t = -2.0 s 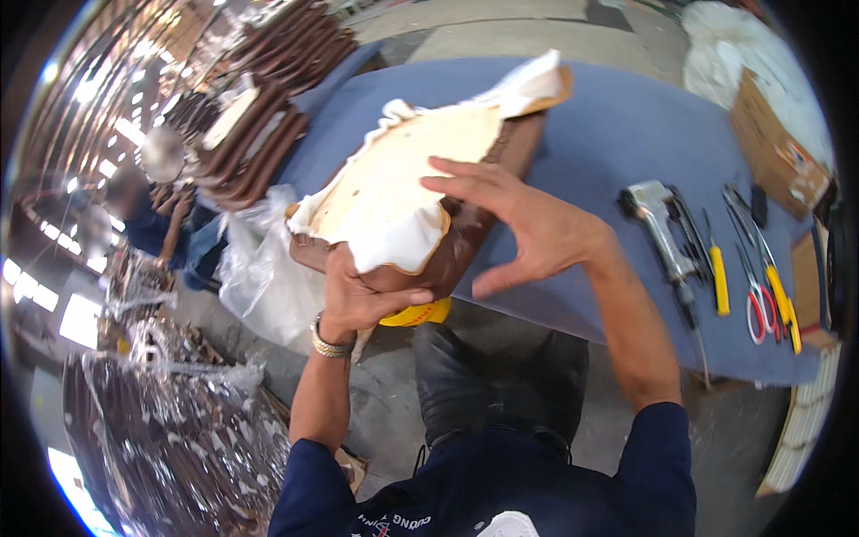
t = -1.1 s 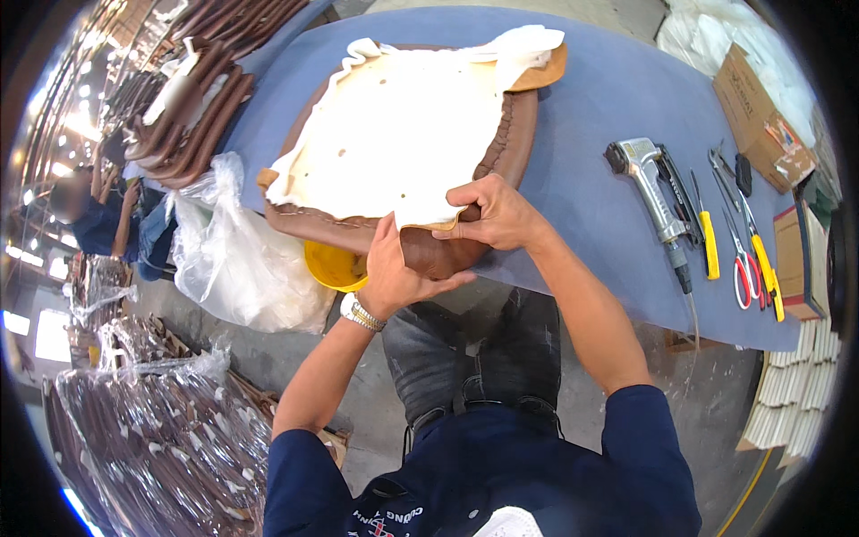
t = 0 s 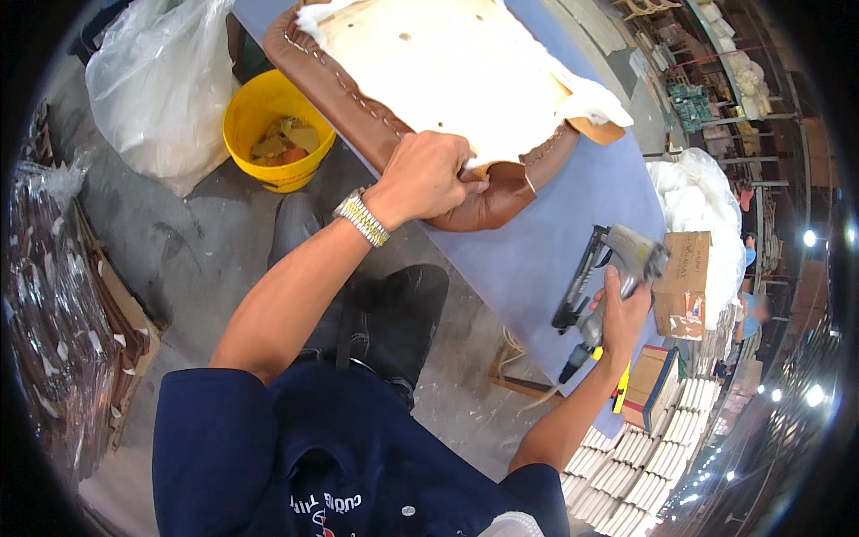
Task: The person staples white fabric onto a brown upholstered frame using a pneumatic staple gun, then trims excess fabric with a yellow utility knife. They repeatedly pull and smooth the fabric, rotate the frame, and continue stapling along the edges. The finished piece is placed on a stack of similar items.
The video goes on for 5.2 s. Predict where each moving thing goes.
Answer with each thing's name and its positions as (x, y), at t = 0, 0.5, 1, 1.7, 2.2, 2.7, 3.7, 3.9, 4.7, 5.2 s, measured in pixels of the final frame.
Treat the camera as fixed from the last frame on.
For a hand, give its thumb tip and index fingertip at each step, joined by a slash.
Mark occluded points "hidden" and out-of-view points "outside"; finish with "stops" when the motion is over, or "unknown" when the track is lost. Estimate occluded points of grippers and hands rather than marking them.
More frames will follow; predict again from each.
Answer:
brown leather seat cushion with wooden base: (443, 83) (441, 87) (442, 79) (434, 83) (407, 78) (401, 76) (390, 81) (394, 81) (388, 84) (399, 79)
silver pneumatic staple gun: (615, 275) (500, 265) (480, 322) (455, 315) (473, 260) (474, 253) (468, 247) (459, 234) (467, 247) (485, 287)
left hand: (479, 184)/(450, 172) (484, 181)/(477, 153) (402, 145)/(450, 106) (433, 208)/(411, 167) (450, 173)/(438, 162) (424, 160)/(411, 146) (424, 173)/(408, 160) (433, 167)/(412, 157) (407, 170)/(394, 160) (368, 108)/(375, 77)
right hand: (605, 270)/(615, 264) (479, 274)/(492, 260) (461, 328)/(458, 315) (434, 336)/(437, 324) (439, 286)/(454, 265) (451, 267)/(456, 246) (435, 278)/(447, 253) (432, 258)/(442, 234) (443, 273)/(456, 238) (461, 298)/(464, 274)

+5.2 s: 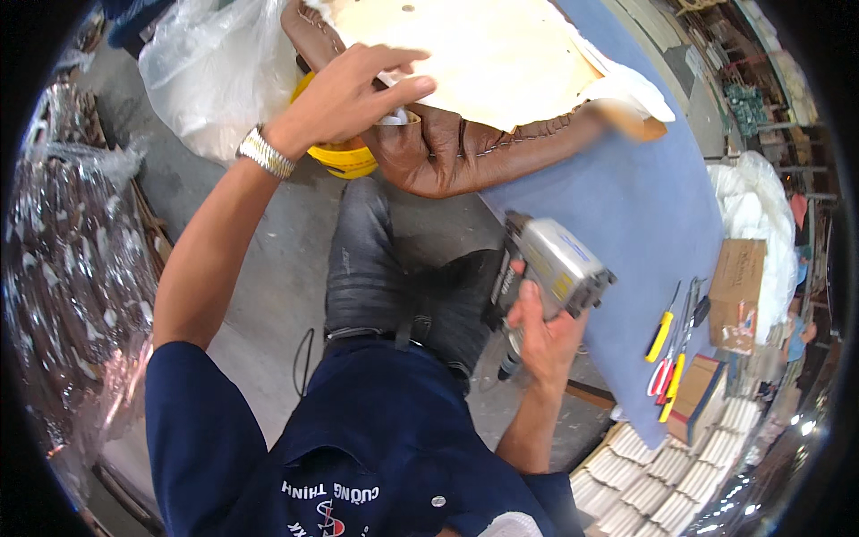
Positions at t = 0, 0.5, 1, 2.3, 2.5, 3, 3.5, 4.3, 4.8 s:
brown leather seat cushion with wooden base: (463, 64) (528, 93) (542, 104) (501, 106) (498, 110) (498, 93) (482, 96) (496, 87) (486, 89)
silver pneumatic staple gun: (548, 271) (507, 336) (518, 332) (571, 305) (573, 289) (567, 322) (546, 305) (527, 327) (524, 305)
left hand: (434, 91)/(440, 62) (597, 156)/(595, 131) (534, 210)/(531, 193) (556, 200)/(547, 189) (553, 199)/(549, 194) (529, 186)/(533, 177) (536, 203)/(522, 181) (511, 200)/(503, 166) (526, 193)/(512, 174)
right hand: (524, 281)/(528, 257) (489, 350)/(491, 336) (489, 346)/(504, 328) (533, 316)/(563, 291) (533, 297)/(560, 273) (538, 329)/(558, 304) (511, 317)/(535, 291) (498, 337)/(513, 315) (493, 315)/(521, 292)

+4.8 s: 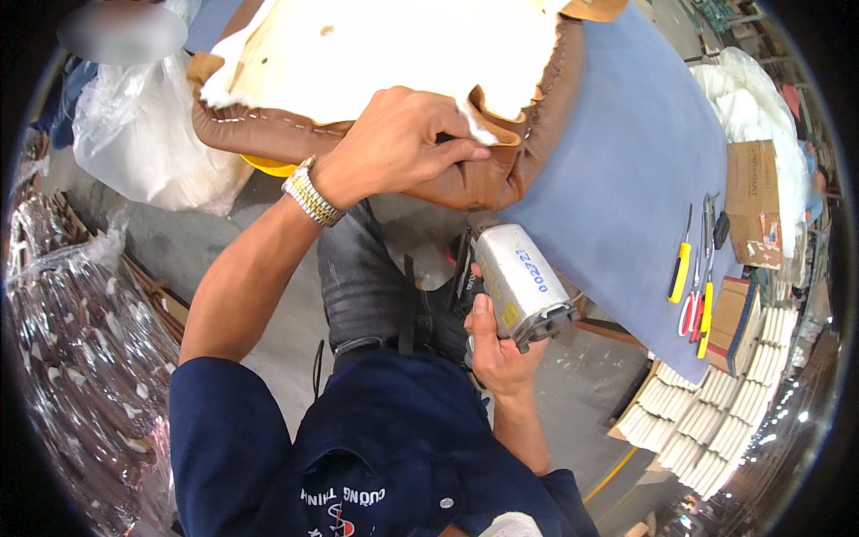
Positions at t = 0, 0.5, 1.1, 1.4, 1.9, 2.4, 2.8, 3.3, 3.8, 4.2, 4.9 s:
brown leather seat cushion with wooden base: (396, 56) (384, 88) (387, 69) (379, 76) (377, 90) (361, 72) (363, 73) (358, 83) (362, 98) (352, 76) (403, 48)
silver pneumatic staple gun: (514, 282) (524, 251) (521, 302) (521, 293) (513, 271) (502, 216) (509, 297) (504, 287) (509, 282) (583, 253) (649, 196)
left hand: (480, 158)/(460, 141) (489, 163)/(474, 155) (473, 171)/(441, 143) (479, 166)/(451, 149) (484, 166)/(461, 156) (453, 139)/(429, 128) (447, 163)/(398, 140) (459, 145)/(421, 139) (472, 163)/(436, 160) (421, 171)/(387, 170) (410, 124)/(379, 88)
right hand: (484, 300)/(507, 269) (479, 273)/(500, 242) (490, 322)/(515, 290) (484, 313)/(510, 279) (479, 296)/(495, 258) (473, 248)/(478, 229) (474, 323)/(492, 296) (454, 316)/(478, 280) (473, 305)/(492, 264) (564, 271)/(583, 233) (681, 258)/(692, 254)

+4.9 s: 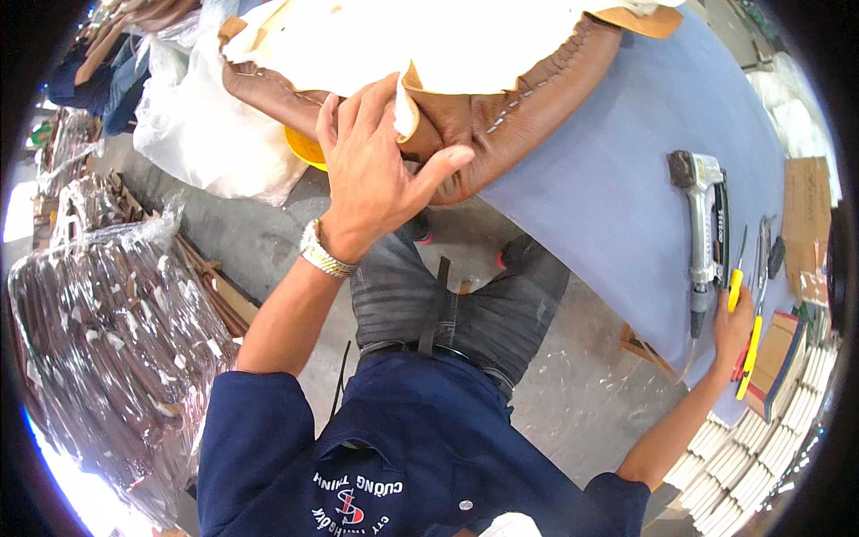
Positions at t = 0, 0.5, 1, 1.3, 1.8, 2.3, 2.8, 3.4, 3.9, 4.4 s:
brown leather seat cushion with wooden base: (429, 47) (410, 61) (406, 59) (406, 73) (407, 74) (422, 24) (424, 43) (401, 49) (399, 45) (402, 55)
silver pneumatic staple gun: (702, 217) (702, 217) (702, 217) (702, 217) (702, 217) (702, 217) (702, 217) (701, 203) (510, 269) (507, 264)
yellow-handled screwdriver: (737, 279) (616, 281) (534, 223) (548, 239) (502, 241) (476, 254) (648, 326) (696, 302) (727, 285) (727, 285)
left hand: (439, 125)/(409, 88) (418, 129)/(409, 101) (427, 132)/(423, 108) (439, 159)/(428, 138) (416, 138)/(406, 123) (410, 117)/(414, 51) (387, 124)/(381, 40) (450, 122)/(401, 134) (467, 114)/(416, 119) (473, 122)/(428, 127)
right hand: (734, 289)/(745, 286) (625, 313)/(640, 252) (573, 293)/(521, 214) (582, 295)/(531, 221) (511, 256)/(510, 218) (483, 274)/(472, 228) (655, 339)/(670, 313) (705, 228)/(722, 201) (545, 296)/(571, 262) (492, 311)/(516, 280)

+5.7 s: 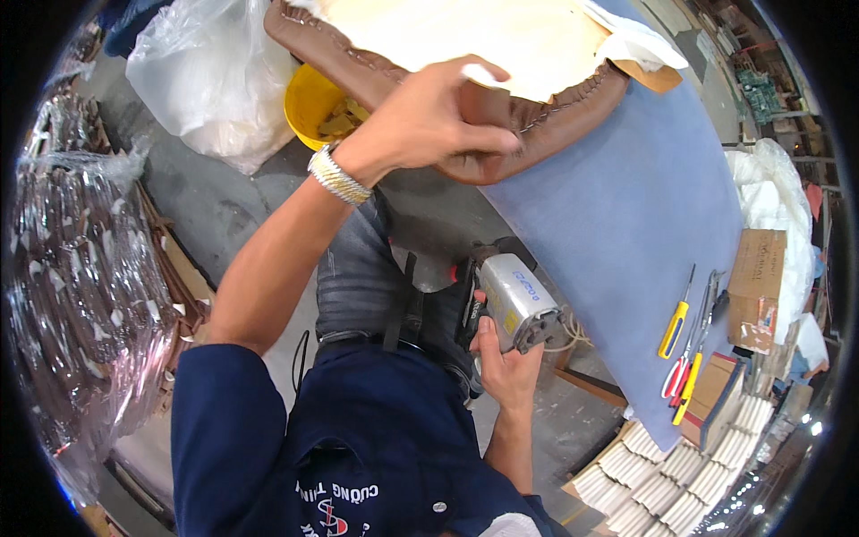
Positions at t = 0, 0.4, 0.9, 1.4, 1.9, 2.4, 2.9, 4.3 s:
brown leather seat cushion with wooden base: (463, 51) (465, 51) (450, 52) (452, 65) (446, 56) (442, 57) (438, 54) (432, 43)
silver pneumatic staple gun: (510, 301) (524, 294) (501, 248) (504, 245) (515, 277) (503, 270) (492, 238) (516, 283)
left hand: (505, 128)/(498, 81) (473, 138)/(448, 96) (457, 121)/(453, 106) (463, 142)/(467, 122) (442, 131)/(425, 81) (452, 115)/(424, 85) (453, 114)/(430, 104) (436, 112)/(447, 58)
right hand: (483, 321)/(492, 297) (485, 316)/(508, 281) (468, 287)/(494, 249) (490, 290)/(506, 252) (473, 307)/(490, 285) (457, 303)/(479, 277) (451, 291)/(491, 243) (486, 308)/(507, 277)

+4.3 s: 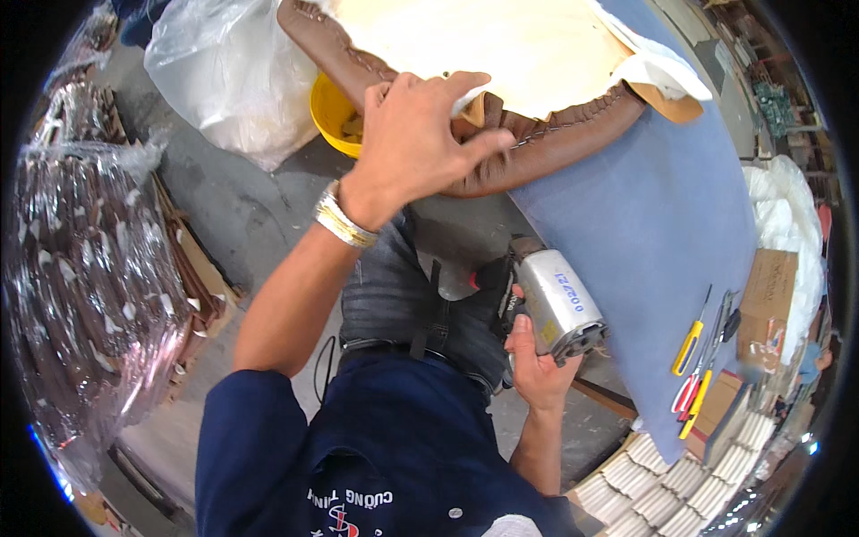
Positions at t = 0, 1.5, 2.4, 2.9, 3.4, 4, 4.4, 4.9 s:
brown leather seat cushion with wooden base: (476, 56) (460, 51) (454, 34) (451, 39) (453, 32) (468, 45) (441, 27) (444, 43)
silver pneumatic staple gun: (550, 303) (528, 245) (550, 206) (544, 205) (552, 231) (533, 194) (534, 188) (535, 212)
left hand: (477, 127)/(491, 72) (469, 84)/(491, 36) (448, 84)/(467, 40) (453, 93)/(472, 48) (478, 101)/(451, 70) (477, 105)/(453, 89) (481, 89)/(454, 79) (488, 103)/(460, 95)
right hand: (515, 323)/(537, 294) (465, 285)/(506, 235) (514, 235)/(530, 189) (512, 231)/(514, 198) (519, 256)/(536, 213) (506, 234)/(513, 194) (501, 219)/(518, 176) (503, 243)/(507, 199)

